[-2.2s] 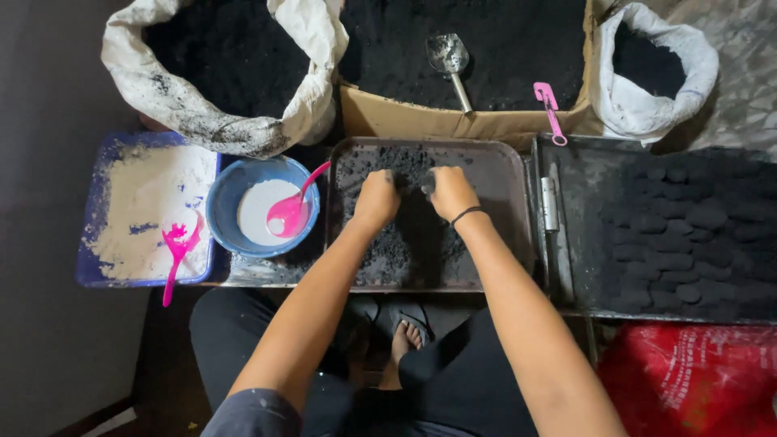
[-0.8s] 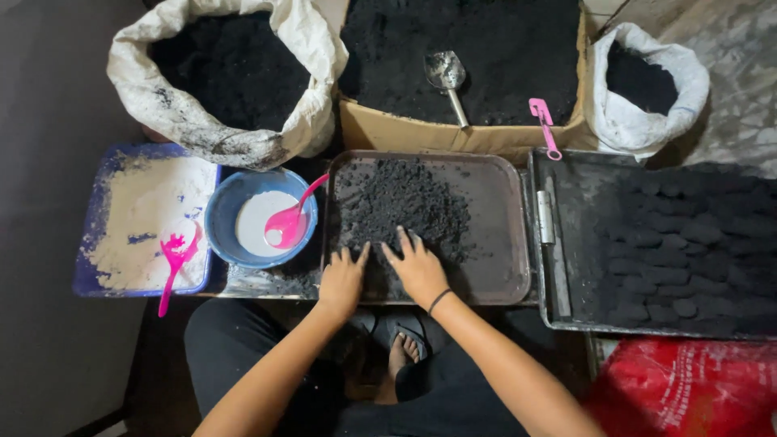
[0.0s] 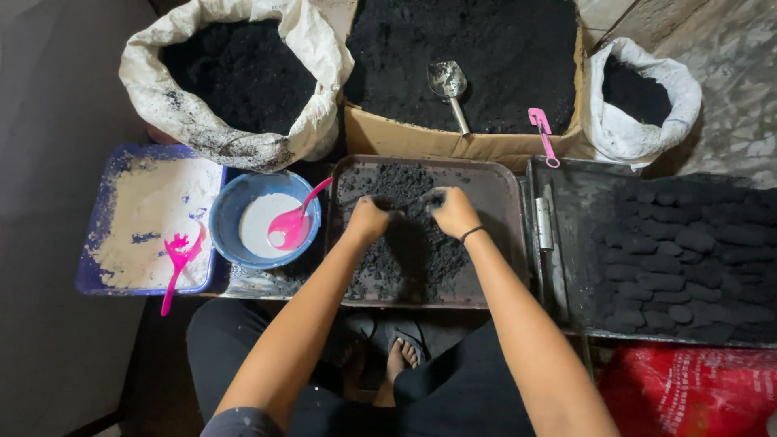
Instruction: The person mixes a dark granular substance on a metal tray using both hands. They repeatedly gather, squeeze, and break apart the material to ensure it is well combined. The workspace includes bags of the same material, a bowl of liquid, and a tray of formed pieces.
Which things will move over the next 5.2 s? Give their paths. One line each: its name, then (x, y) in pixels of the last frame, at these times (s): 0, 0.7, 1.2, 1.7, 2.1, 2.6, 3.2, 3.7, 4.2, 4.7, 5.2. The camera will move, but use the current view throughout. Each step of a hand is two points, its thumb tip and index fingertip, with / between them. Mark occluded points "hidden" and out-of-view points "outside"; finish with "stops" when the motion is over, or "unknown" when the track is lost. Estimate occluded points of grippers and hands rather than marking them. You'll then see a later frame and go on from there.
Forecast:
left hand: (396, 210)/(390, 211) (404, 209)/(397, 207) (349, 288)/(353, 246) (362, 268)/(366, 238) (372, 272)/(371, 244) (382, 268)/(378, 247) (383, 241)/(369, 228) (398, 210)/(395, 209) (406, 201)/(398, 188) (383, 271)/(364, 224) (382, 269)/(367, 232)
right hand: (429, 203)/(425, 199) (420, 211)/(425, 185) (424, 295)/(451, 244) (436, 278)/(441, 250) (425, 275)/(450, 250) (426, 271)/(446, 251) (447, 243)/(452, 226) (433, 209)/(432, 201) (429, 197)/(430, 180) (433, 252)/(422, 234) (422, 203)/(425, 192)

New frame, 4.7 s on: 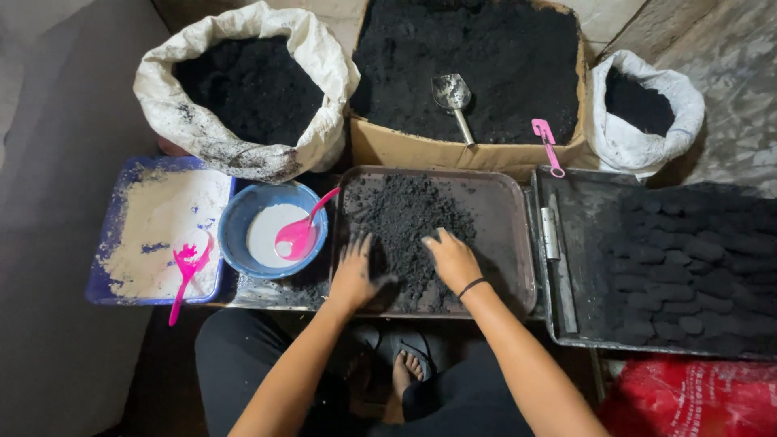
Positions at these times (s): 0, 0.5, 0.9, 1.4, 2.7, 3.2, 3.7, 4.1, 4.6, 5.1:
left hand: (389, 279)/(370, 231) (388, 277)/(373, 240) (376, 301)/(356, 236) (388, 288)/(369, 231) (407, 265)/(376, 250) (392, 267)/(379, 264) (394, 223)/(383, 218) (433, 211)/(426, 207) (415, 209)/(409, 206) (407, 207)/(400, 203)
right hand: (439, 260)/(428, 242) (428, 211)/(431, 200) (450, 289)/(464, 227) (439, 285)/(466, 236) (431, 273)/(449, 245) (433, 276)/(447, 249) (446, 241)/(453, 219) (433, 217)/(428, 201) (437, 209)/(437, 199) (441, 208)/(438, 193)

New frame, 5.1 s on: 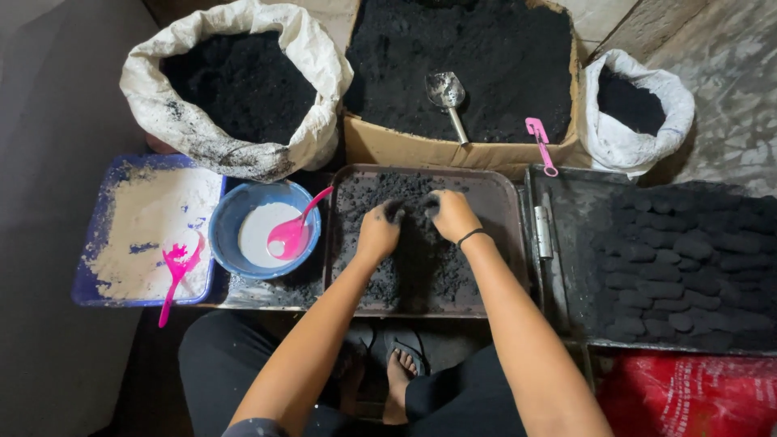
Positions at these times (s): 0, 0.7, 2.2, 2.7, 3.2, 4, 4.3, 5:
left hand: (401, 208)/(394, 204) (373, 271)/(356, 231) (381, 224)/(381, 222) (392, 224)/(394, 211) (377, 298)/(361, 236) (405, 268)/(386, 245) (392, 246)/(381, 239) (385, 215)/(392, 205)
right hand: (436, 210)/(433, 194) (438, 214)/(443, 195) (441, 224)/(439, 217) (426, 219)/(429, 205) (452, 304)/(467, 252) (432, 269)/(437, 253) (446, 244)/(449, 234) (438, 219)/(439, 206)

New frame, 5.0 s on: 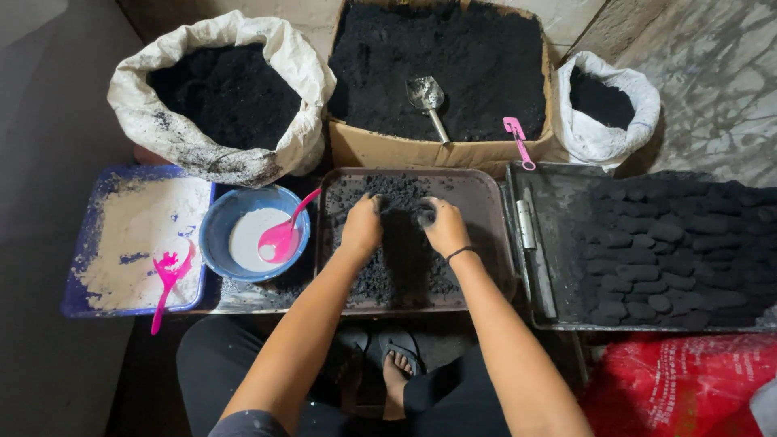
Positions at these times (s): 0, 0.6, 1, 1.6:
left hand: (372, 213)/(378, 203) (375, 214)/(376, 210) (379, 219)/(372, 215) (368, 237)/(355, 232)
right hand: (423, 215)/(424, 203) (421, 212)/(421, 211) (446, 219)/(453, 210) (516, 234)/(533, 244)

